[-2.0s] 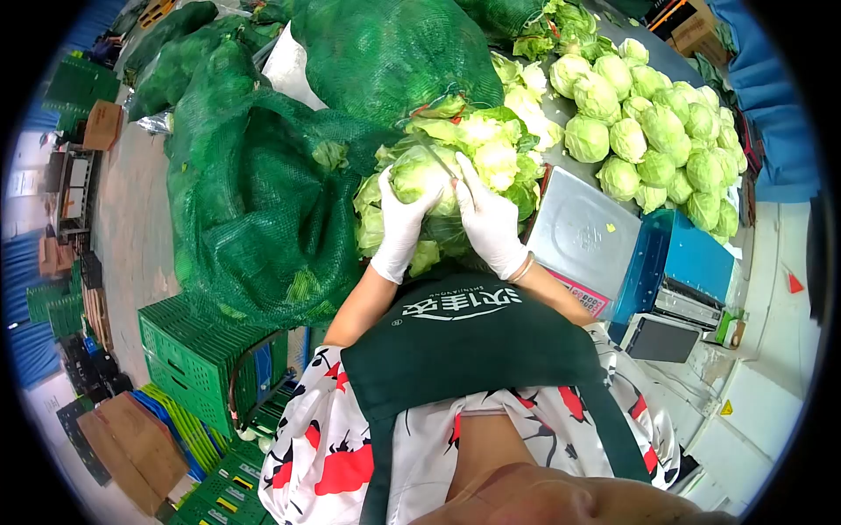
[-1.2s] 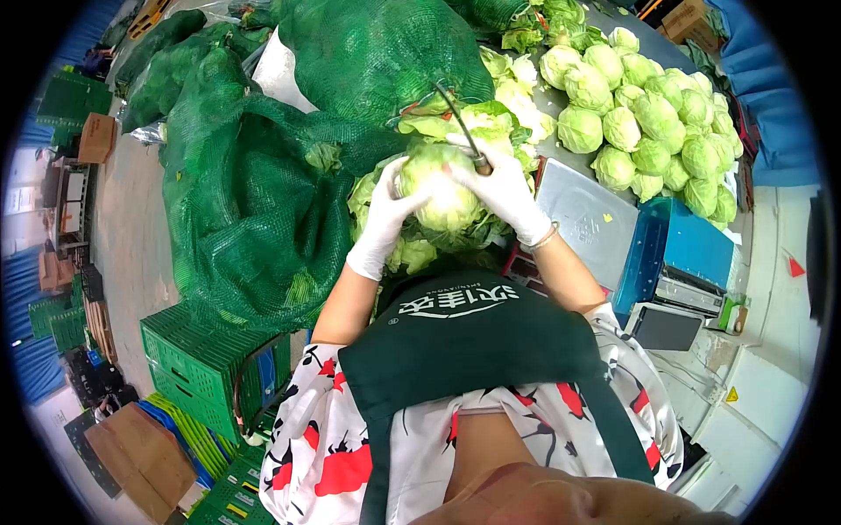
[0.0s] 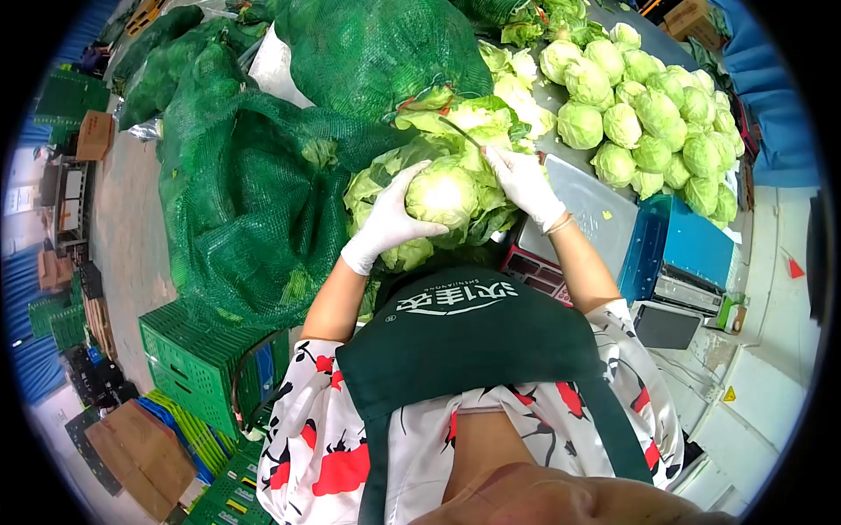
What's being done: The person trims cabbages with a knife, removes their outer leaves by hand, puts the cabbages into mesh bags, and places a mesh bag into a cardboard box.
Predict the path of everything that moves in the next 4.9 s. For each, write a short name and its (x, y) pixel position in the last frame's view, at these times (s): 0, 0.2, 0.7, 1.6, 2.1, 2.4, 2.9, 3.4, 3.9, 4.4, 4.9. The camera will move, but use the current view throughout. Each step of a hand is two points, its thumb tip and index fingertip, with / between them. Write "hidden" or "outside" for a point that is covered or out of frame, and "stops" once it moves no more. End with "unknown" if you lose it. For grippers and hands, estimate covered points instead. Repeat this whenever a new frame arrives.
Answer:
pale green cabbage: (442, 194) (435, 184) (432, 186) (432, 201) (440, 189) (431, 202) (380, 194) (353, 188) (433, 185) (443, 193) (425, 185)
curved knife with wooden handle: (465, 136) (500, 134) (497, 135) (492, 136) (510, 135) (519, 122) (502, 136) (497, 162) (484, 170) (493, 161) hidden
left hand: (443, 229)/(425, 162) (437, 219)/(419, 161) (443, 225)/(414, 157) (432, 241)/(410, 169) (412, 211)/(426, 175) (436, 222)/(409, 166) (354, 236)/(374, 166) (337, 185)/(410, 176) (445, 237)/(379, 141) (453, 246)/(411, 150) (445, 213)/(406, 157)
right hand: (485, 151)/(480, 145) (503, 151)/(499, 150) (479, 163)/(477, 163) (483, 176)/(484, 181) (476, 166)/(486, 172) (487, 148)/(493, 155) (485, 160)/(487, 148) (477, 173)/(458, 175) (460, 205)/(453, 166) (469, 233)/(465, 153) (475, 181)/(474, 160)

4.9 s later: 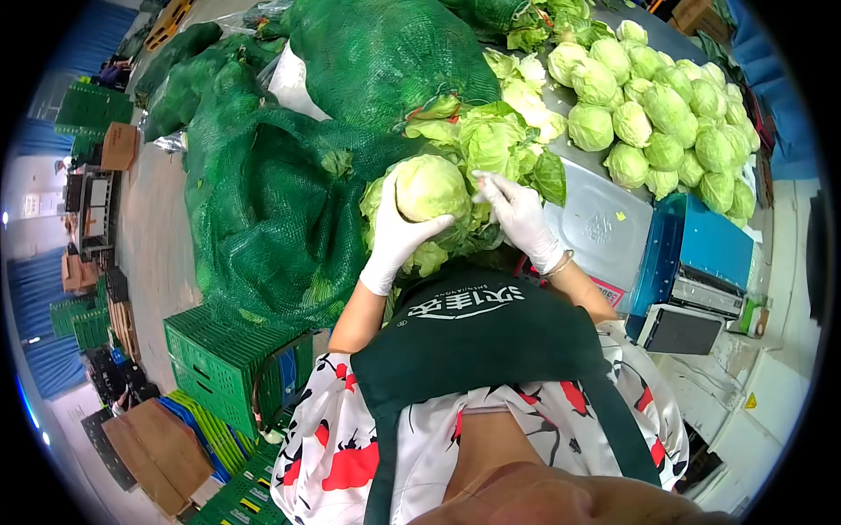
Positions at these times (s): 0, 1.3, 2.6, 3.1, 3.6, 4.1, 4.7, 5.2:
pale green cabbage: (431, 190) (410, 201) (724, 150) hidden hidden hidden hidden hidden
empty green mesh bag: (279, 220) (279, 220) (279, 220) (279, 220) (234, 212) (282, 224) (350, 198) (336, 205)
heap of loose cabbage leaves: (476, 184) (476, 184) (476, 184) (476, 184) (476, 184) (476, 184) (469, 186) (437, 226)
left hand: (450, 217)/(413, 165) (372, 207)/(404, 181) (343, 188)/(320, 155) (266, 248)/(227, 252) (139, 215)/(140, 202) (191, 170)/(191, 133) (392, 217)/(394, 233) (369, 243)/(357, 234)
right hand: (479, 186)/(479, 166) (447, 196)/(466, 135) (711, 142)/(719, 147) (645, 258)/(651, 259) (660, 203)/(664, 202) (513, 130)/(543, 95) (486, 143)/(490, 143) (446, 204)/(449, 201)

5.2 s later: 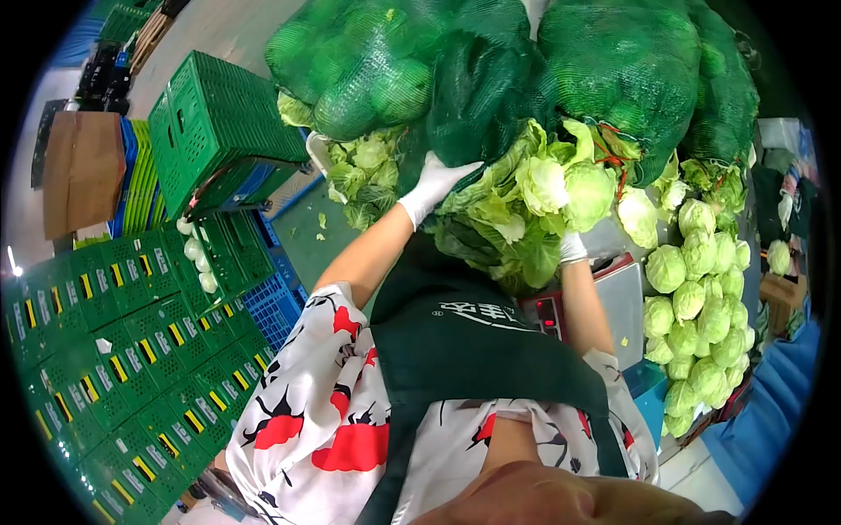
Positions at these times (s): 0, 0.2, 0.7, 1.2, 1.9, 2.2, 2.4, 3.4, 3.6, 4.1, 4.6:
empty green mesh bag: (476, 105) (468, 96) (416, 161) (342, 174) (351, 200) (370, 204) (315, 182) (170, 175) (165, 179) (174, 184) (200, 235)
heap of loose cabbage leaves: (523, 207) (492, 207) (393, 233) (344, 206) (357, 180) (363, 169) stops
pale cabbage leaf: (637, 217) (637, 217) (637, 217) (637, 217) (637, 217) (637, 217) (637, 217) (406, 148) hidden hidden hidden
green cabbage leaf piece: hidden hidden (520, 273) (520, 273) (520, 273) (520, 273) (520, 273) (520, 273) (520, 273) (394, 178) hidden
left hand: (478, 165)/(472, 146) (451, 165)/(444, 136) (341, 192)/(356, 164) (304, 166)/(310, 148) (301, 221)/(308, 198) (232, 181)/(237, 170) (184, 162)/(193, 151) (126, 188)/(123, 170) (115, 188)/(116, 172) (129, 195)/(131, 184) (204, 253)/(200, 225)
right hand: (539, 198)/(537, 196) (499, 208)/(501, 205) (397, 201)/(406, 198) (353, 178)/(365, 174) (371, 222)/(381, 204) (434, 263)/(443, 244) (410, 267)/(414, 244) (390, 178)/(414, 156) (428, 184)/(447, 171) (385, 185)/(414, 173) (224, 248)/(221, 237)

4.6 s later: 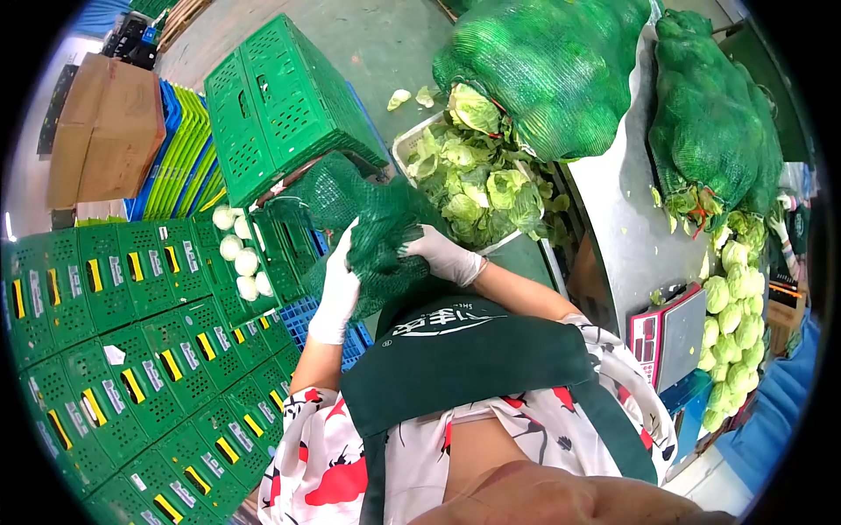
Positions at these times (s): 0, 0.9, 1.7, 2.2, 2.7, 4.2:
empty green mesh bag: (368, 230) (314, 256) (288, 258) (282, 248) (193, 216) (42, 142)
left hand: (374, 256)/(365, 215) (278, 268)/(264, 246) (277, 287)/(259, 271) (278, 269)/(285, 246) (178, 216)/(171, 198) unknown
right hand: (396, 252)/(381, 237) (329, 269)/(326, 258) (299, 252)/(291, 241) (295, 287)/(299, 276) (375, 202)/(381, 174) (279, 227)/(290, 212)

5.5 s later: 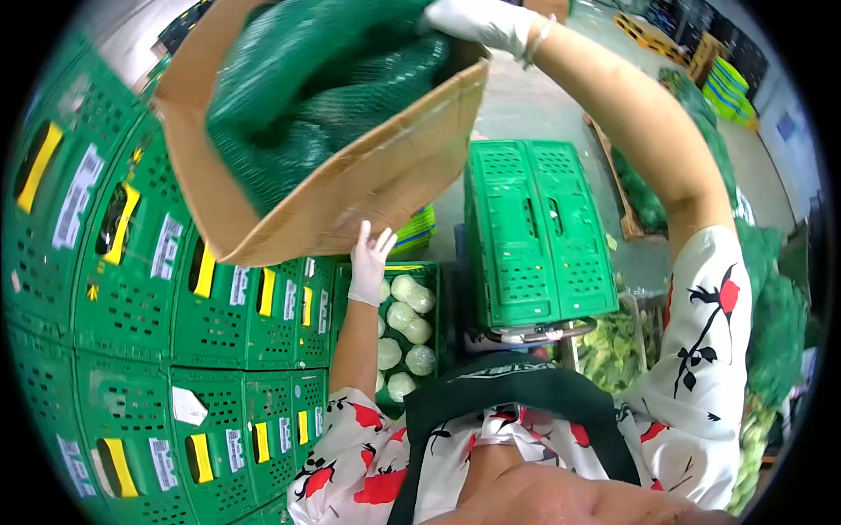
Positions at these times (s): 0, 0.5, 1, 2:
empty green mesh bag: (322, 92) (544, 94) (667, 132) (664, 213)
large brown cardboard box: (328, 144) (509, 127) (650, 144) (660, 218)

